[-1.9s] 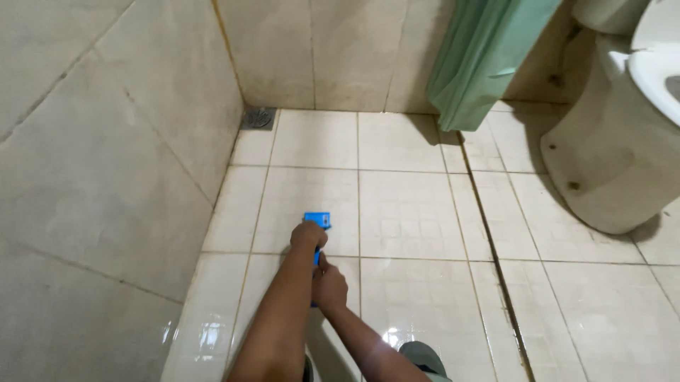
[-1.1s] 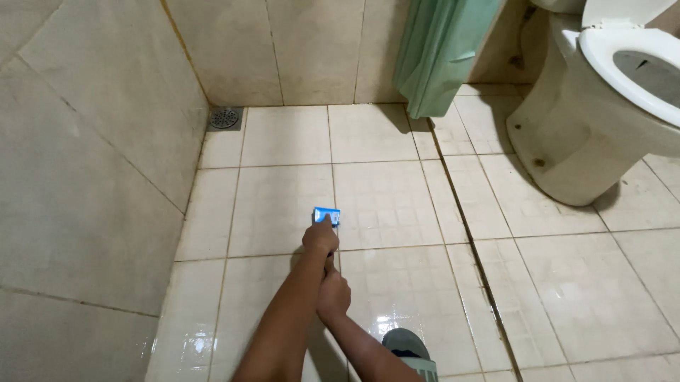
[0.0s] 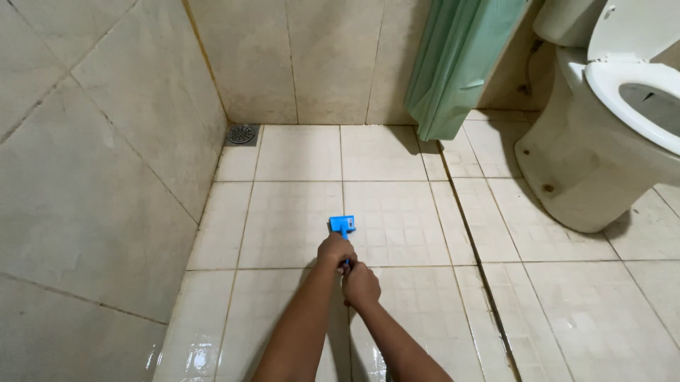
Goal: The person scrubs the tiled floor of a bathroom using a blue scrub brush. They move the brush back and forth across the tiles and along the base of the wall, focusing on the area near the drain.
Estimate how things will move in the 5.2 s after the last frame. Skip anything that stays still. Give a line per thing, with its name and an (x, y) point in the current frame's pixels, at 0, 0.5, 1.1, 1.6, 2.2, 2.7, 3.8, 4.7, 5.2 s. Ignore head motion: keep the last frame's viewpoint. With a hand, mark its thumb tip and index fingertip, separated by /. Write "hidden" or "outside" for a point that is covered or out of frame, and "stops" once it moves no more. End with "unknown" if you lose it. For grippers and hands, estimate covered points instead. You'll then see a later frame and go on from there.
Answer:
blue scrub brush: (342, 227) (345, 227) (345, 223) (343, 220) (338, 224) (337, 232) (335, 240) (330, 234) (330, 233)
left hand: (352, 258)/(346, 256) (355, 261)/(349, 259) (357, 251)/(348, 247) (355, 245)/(348, 241) (348, 250)/(341, 247) (345, 277)/(342, 249) (349, 255)/(339, 256) (337, 254)/(330, 246) (334, 260)/(330, 246)
right hand: (347, 265)/(347, 271) (349, 262)/(349, 273) (352, 260)/(351, 268) (349, 256)/(352, 265) (339, 267)/(345, 271) (335, 274)/(332, 283) (339, 268)/(335, 272) (331, 269)/(333, 254) (333, 270)/(336, 253)

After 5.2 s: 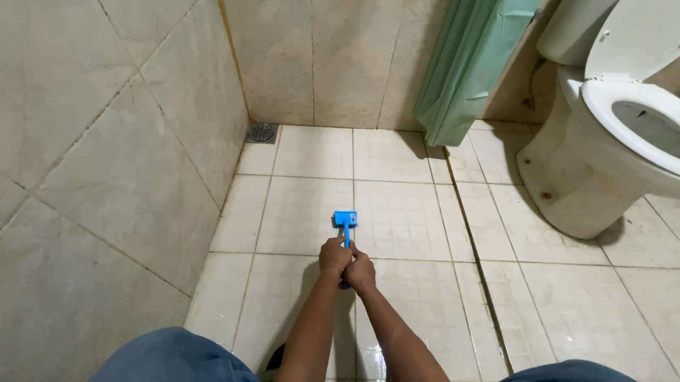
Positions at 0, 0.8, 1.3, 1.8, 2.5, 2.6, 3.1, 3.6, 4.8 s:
blue scrub brush: (345, 225) (344, 223) (348, 224) (349, 224) (352, 221) (353, 222) (355, 223) (360, 218) (364, 222)
left hand: (348, 250)/(344, 237) (347, 248)/(344, 237) (350, 251)/(348, 239) (351, 249)/(349, 238) (354, 246)/(351, 238) (354, 248)/(351, 241) (355, 248)/(353, 242) (361, 244)/(360, 237) (365, 249)/(363, 243)
right hand: (347, 258)/(350, 244) (347, 255)/(349, 242) (352, 260)/(351, 244) (353, 250)/(352, 243) (352, 250)/(356, 241) (352, 249)/(354, 245) (356, 246)/(354, 249) (362, 241)/(360, 245) (367, 246)/(365, 254)

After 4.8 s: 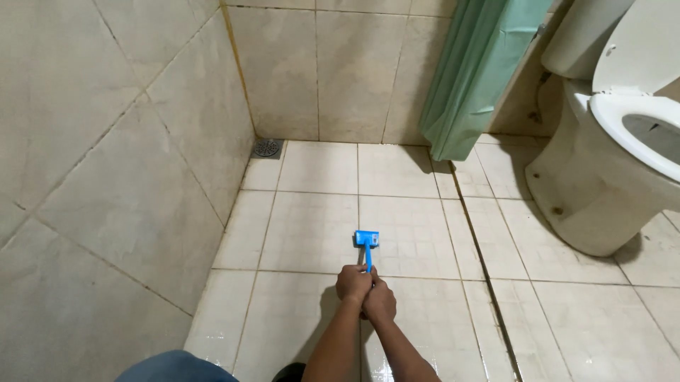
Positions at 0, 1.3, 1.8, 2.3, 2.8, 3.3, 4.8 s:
blue scrub brush: (368, 244) (367, 240) (368, 242) (364, 246) (363, 246) (362, 245) (347, 258)
left hand: (368, 272)/(367, 266) (371, 267)/(367, 262) (369, 273)/(366, 267) (363, 279)/(360, 273) (364, 277)/(361, 270) (370, 269)/(365, 266) (347, 267)/(344, 272)
right hand: (370, 269)/(368, 277) (369, 265)/(370, 271) (367, 272)/(368, 275) (364, 275)/(359, 284) (363, 274)/(361, 286) (365, 272)/(367, 282) (345, 283)/(341, 285)

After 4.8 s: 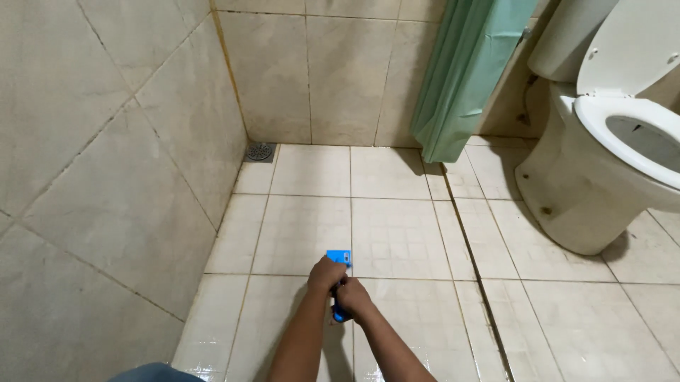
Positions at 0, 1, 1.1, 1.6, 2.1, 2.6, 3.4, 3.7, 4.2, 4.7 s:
blue scrub brush: (339, 259) (320, 253) (320, 253) (319, 258) (313, 262) (315, 255) stops
left hand: (339, 267)/(337, 273) (326, 268)/(324, 272) (326, 268)/(324, 272) (325, 270)/(319, 270) (321, 272)/(315, 273) (324, 276)/(318, 275) (320, 264)/(317, 268) stops
right hand: (337, 283)/(334, 285) (323, 278)/(318, 283) (323, 277)/(317, 283) (317, 285)/(313, 285) (314, 290)/(312, 293) (320, 284)/(319, 288) (321, 285)/(317, 294) (320, 284)/(318, 294) (320, 284)/(317, 295) (318, 290)/(318, 296)

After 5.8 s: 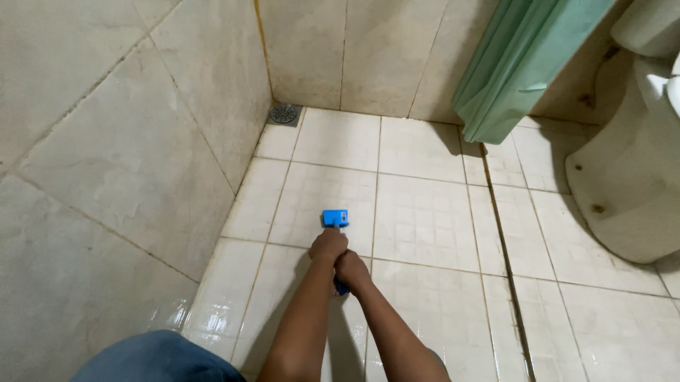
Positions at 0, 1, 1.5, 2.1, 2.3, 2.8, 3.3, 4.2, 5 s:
blue scrub brush: (336, 220) (336, 214) (332, 216) (321, 217) (317, 216) (305, 217) (294, 219) (265, 223) (254, 228)
left hand: (343, 234)/(335, 237) (347, 225)/(338, 229) (343, 229)/(335, 232) (333, 230)/(327, 231) (328, 229)/(322, 234) (316, 228)/(310, 233) (305, 231)/(301, 236) (282, 234)/(276, 236) (272, 237)/(268, 242)
right hand: (335, 268)/(337, 267) (342, 261)/(339, 255) (338, 268)/(338, 257) (332, 270)/(329, 260) (327, 268)/(326, 260) (319, 269)/(315, 259) (309, 272)/(308, 261) (288, 261)/(286, 263) (286, 277)/(284, 267)

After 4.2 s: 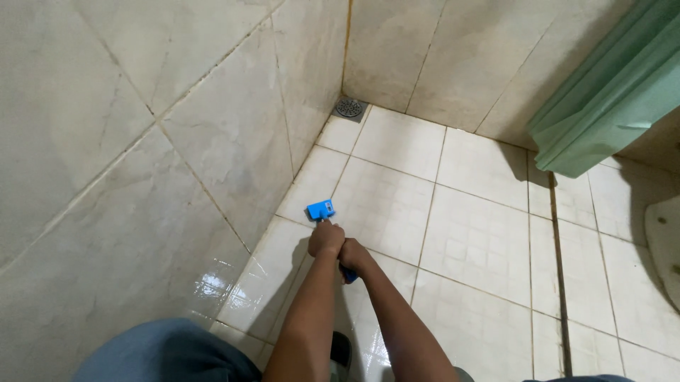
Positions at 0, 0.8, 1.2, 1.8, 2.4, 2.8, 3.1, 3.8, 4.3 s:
blue scrub brush: (321, 211) (310, 214) (321, 213) (326, 219) (303, 208) (294, 207) (303, 204) (320, 216) (367, 224)
left hand: (336, 225)/(328, 226) (325, 227)/(319, 230) (343, 223)/(333, 219) (345, 228)/(336, 223) (322, 217)/(318, 224) (317, 215)/(311, 220) (328, 226)/(324, 223) (351, 224)/(349, 225) (363, 238)/(361, 237)
right hand: (337, 253)/(334, 255) (334, 268)/(333, 258) (348, 252)/(345, 258) (356, 252)/(354, 263) (337, 248)/(340, 233) (334, 256)/(324, 237) (337, 258)/(334, 254) (347, 251)/(357, 257) (355, 270)/(357, 270)

